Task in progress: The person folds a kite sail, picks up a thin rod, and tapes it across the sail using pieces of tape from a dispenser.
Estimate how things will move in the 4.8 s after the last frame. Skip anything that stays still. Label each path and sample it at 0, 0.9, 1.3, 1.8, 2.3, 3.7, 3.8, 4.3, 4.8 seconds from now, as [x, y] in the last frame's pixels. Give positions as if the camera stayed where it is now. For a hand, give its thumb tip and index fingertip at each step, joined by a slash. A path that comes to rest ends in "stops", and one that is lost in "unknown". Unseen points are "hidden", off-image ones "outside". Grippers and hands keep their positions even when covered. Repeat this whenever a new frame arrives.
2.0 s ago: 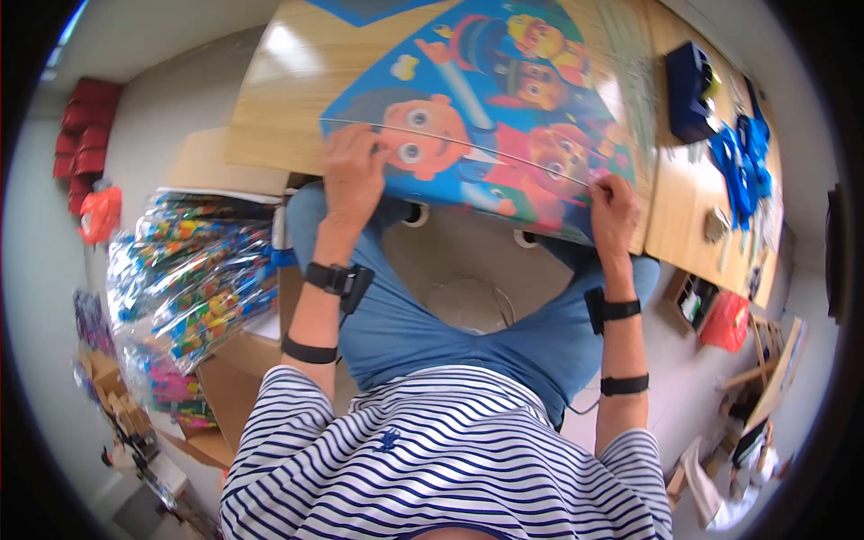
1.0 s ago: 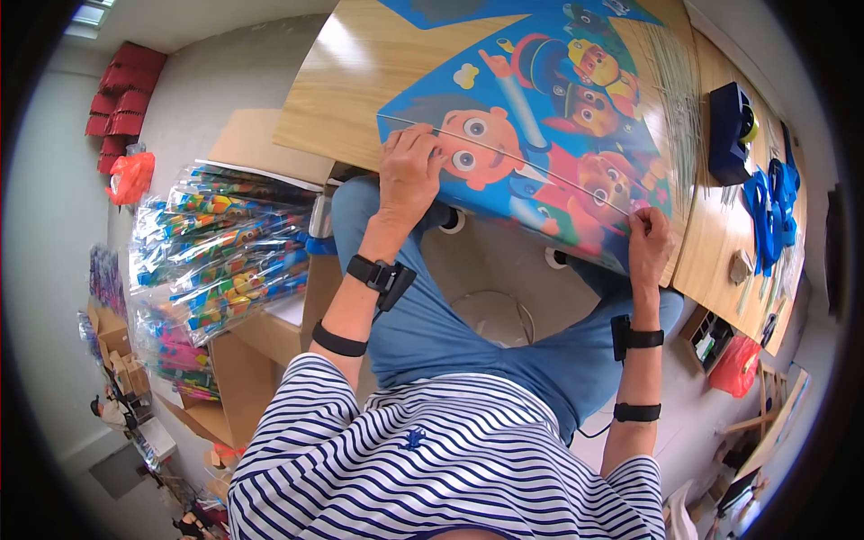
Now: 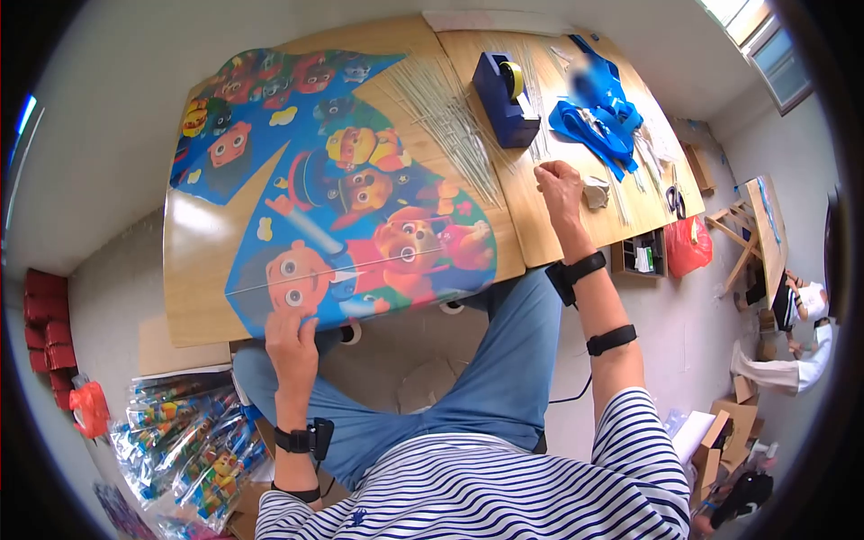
thin white rod: hidden hidden hidden [548, 99] [508, 188] [491, 229] [500, 228] [563, 237] [563, 239]
long strip of clear tape: hidden hidden hidden hidden hidden [525, 118] [545, 124] [591, 264] [588, 267]
left hand: [311, 320]/[306, 312] [426, 288]/[423, 281] [444, 285]/[442, 273] [471, 266]/[469, 255] [532, 221]/[535, 217] [492, 211]/[488, 214] [499, 209]/[498, 210] [561, 212]/[562, 210] [562, 212]/[562, 211]
right hand: [535, 168]/[537, 170] [553, 154]/[555, 151] [544, 156]/[544, 156] [554, 158]/[557, 164] [568, 300]/[571, 304] [525, 106]/[529, 111] [560, 119]/[557, 123] [628, 392]/[628, 395] [622, 392]/[619, 396]

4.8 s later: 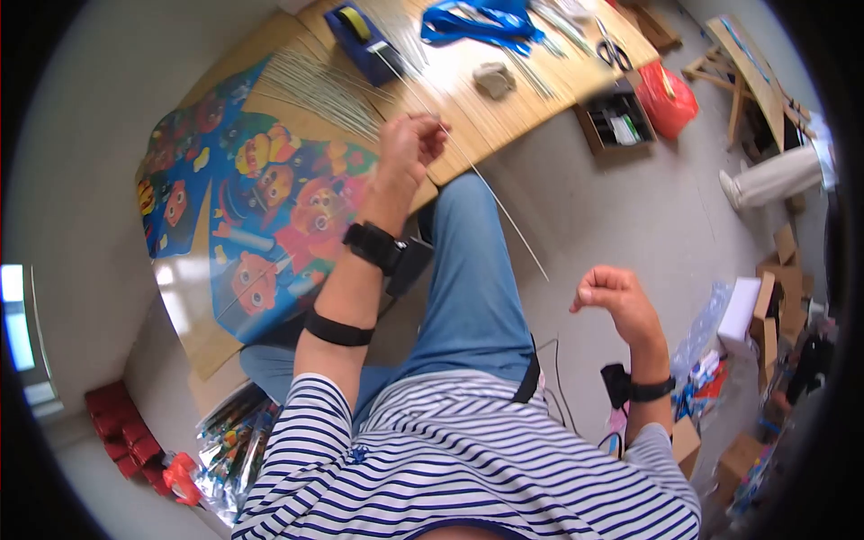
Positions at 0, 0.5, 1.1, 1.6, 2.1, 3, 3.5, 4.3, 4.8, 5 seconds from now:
thin white rod: [456, 143] [386, 102] [382, 100] [356, 82] [345, 88] [345, 88] hidden hidden hidden hidden
long strip of clear tape: [481, 162] [475, 145] [473, 141] [473, 142] [468, 138] [476, 152] [369, 248] [278, 334] [238, 346] [242, 345]
left hand: [433, 118]/[434, 117] [377, 90]/[374, 93] [368, 85]/[366, 89] [343, 71]/[339, 74] [379, 50]/[383, 55] [368, 40]/[369, 39] [147, 228]/[138, 194] [137, 396]/[136, 384] [136, 364]/[122, 364] [139, 373]/[125, 365]
right hand: [582, 294]/[583, 298] [588, 286]/[590, 289] [587, 280]/[586, 282] [586, 279]/[588, 282] [583, 281]/[581, 282] [576, 285]/[576, 287] [539, 279]/[540, 280] [488, 279]/[486, 279] [460, 300]/[458, 299] [459, 294]/[458, 293]

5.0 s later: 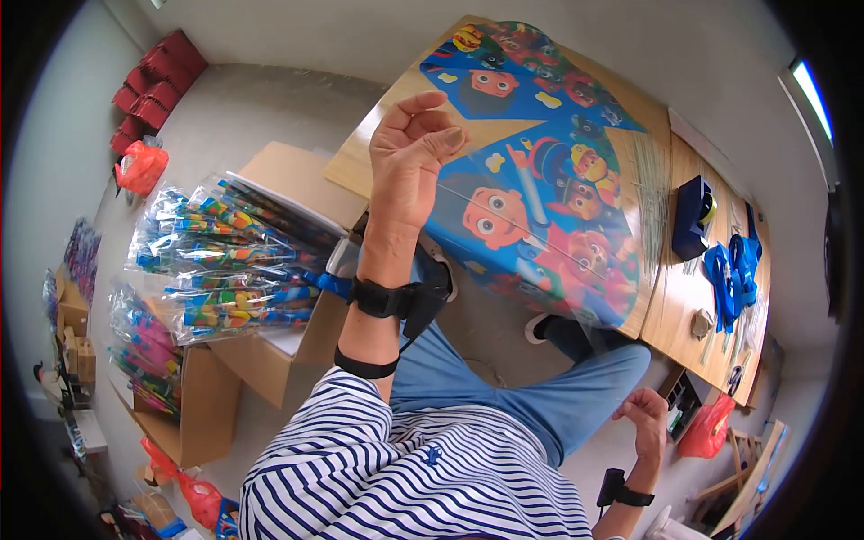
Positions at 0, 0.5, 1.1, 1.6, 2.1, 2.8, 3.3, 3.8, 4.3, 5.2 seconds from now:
long strip of clear tape: [559, 283] [587, 371] [586, 311] [537, 272] [529, 238] [529, 221] stops
left hand: [456, 134]/[440, 98] [529, 385]/[477, 323] [482, 183]/[469, 172] [395, 157]/[392, 138] [385, 154]/[381, 140] [402, 160]/[397, 150] [399, 161]/[397, 156] [400, 154]/[398, 140] [409, 162]/[409, 151] [412, 170]/[409, 157]
right hand: [626, 408]/[626, 407] [627, 396]/[627, 396] [629, 399]/[629, 399] [644, 365]/[645, 363] [637, 294]/[636, 288] [638, 281]/[635, 275] [643, 286]/[644, 285] [641, 288]/[641, 284] stops

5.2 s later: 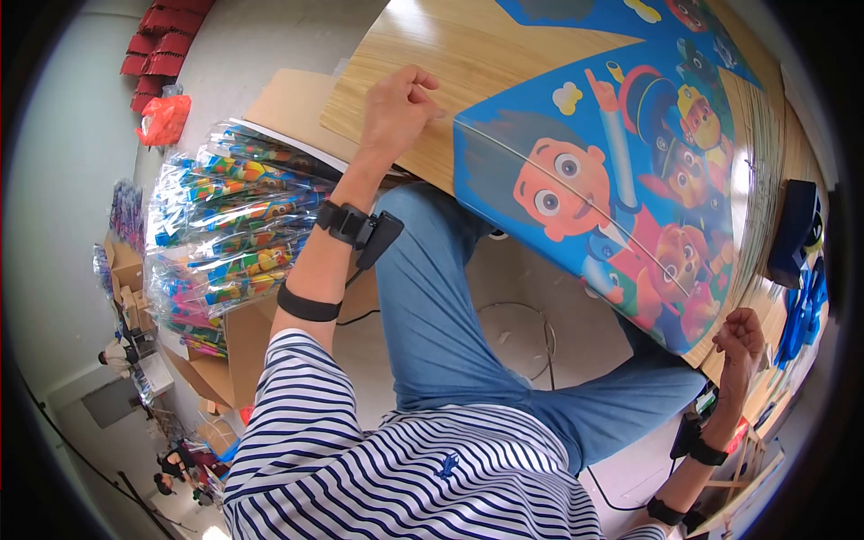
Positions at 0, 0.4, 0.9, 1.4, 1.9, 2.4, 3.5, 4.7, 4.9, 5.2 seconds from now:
left hand: [437, 112]/[431, 90] [418, 115]/[413, 95] [439, 108]/[436, 89] stops
right hand: [725, 330]/[731, 318] [713, 332]/[719, 320] [729, 333]/[735, 323] [729, 330]/[735, 321] [730, 332]/[734, 323] [725, 330]/[725, 327] [714, 320]/[714, 322] [707, 318]/[712, 310] stops

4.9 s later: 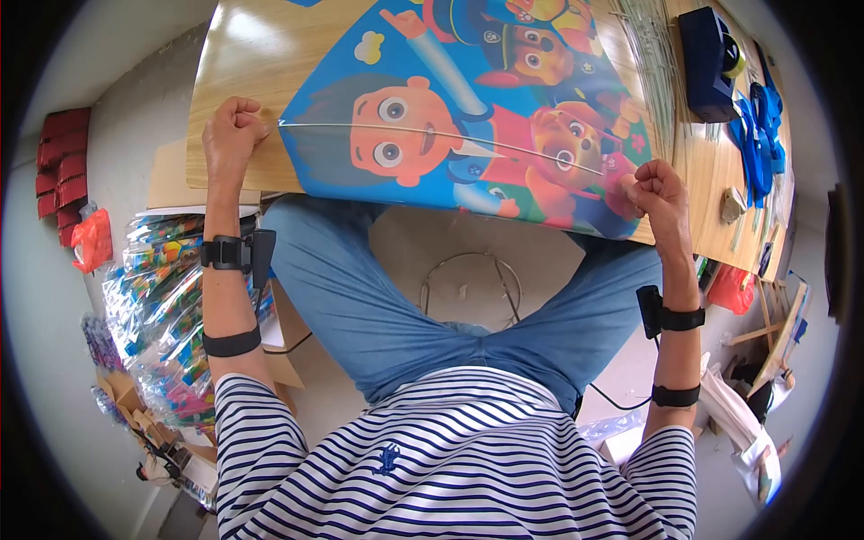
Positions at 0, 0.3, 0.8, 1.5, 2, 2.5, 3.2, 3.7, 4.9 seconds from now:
long strip of clear tape: [454, 138] [455, 135] [455, 134] [457, 138] [459, 137] [458, 138] [468, 138] [500, 144] [539, 154]
left hand: [261, 127]/[257, 109] [263, 126]/[257, 110] [262, 127]/[256, 109] [261, 125]/[255, 109] [259, 124]/[253, 109] [262, 124]/[256, 110] [542, 85]/[557, 67] [584, 115]/[602, 99] [601, 157]/[606, 135]

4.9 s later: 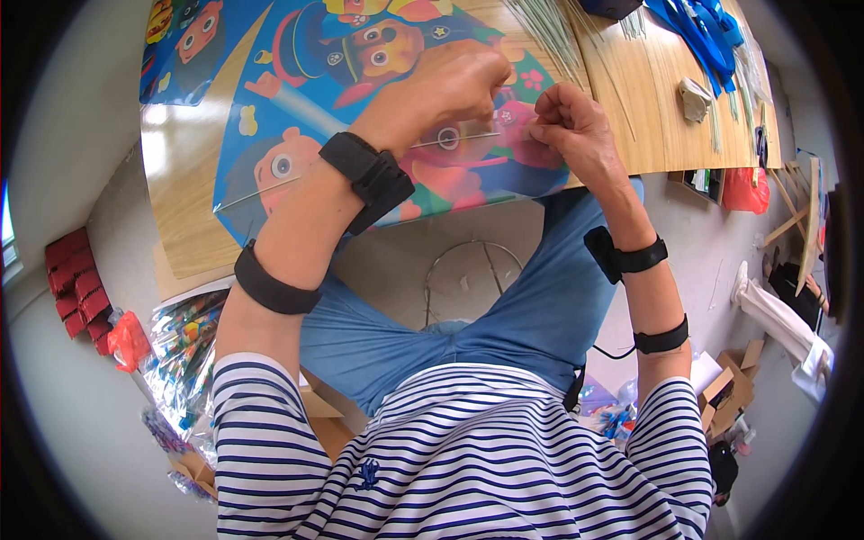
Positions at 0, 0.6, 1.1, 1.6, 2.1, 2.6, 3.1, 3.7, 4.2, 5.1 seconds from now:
thin pale kite rod: [313, 173] [311, 174] [311, 174] [312, 173] [313, 174] [344, 166] stops
long strip of clear tape: [419, 144] [433, 141] [433, 141] [433, 142] [430, 142] [322, 174] [357, 161] stops
left hand: [485, 116]/[478, 92] [496, 118]/[489, 94] [498, 119]/[492, 97] [496, 117]/[491, 96] [494, 117]/[490, 96] [468, 92]/[463, 85] [465, 216]/[475, 186] [456, 215]/[466, 187] [456, 216]/[465, 189] [514, 154]/[512, 141]

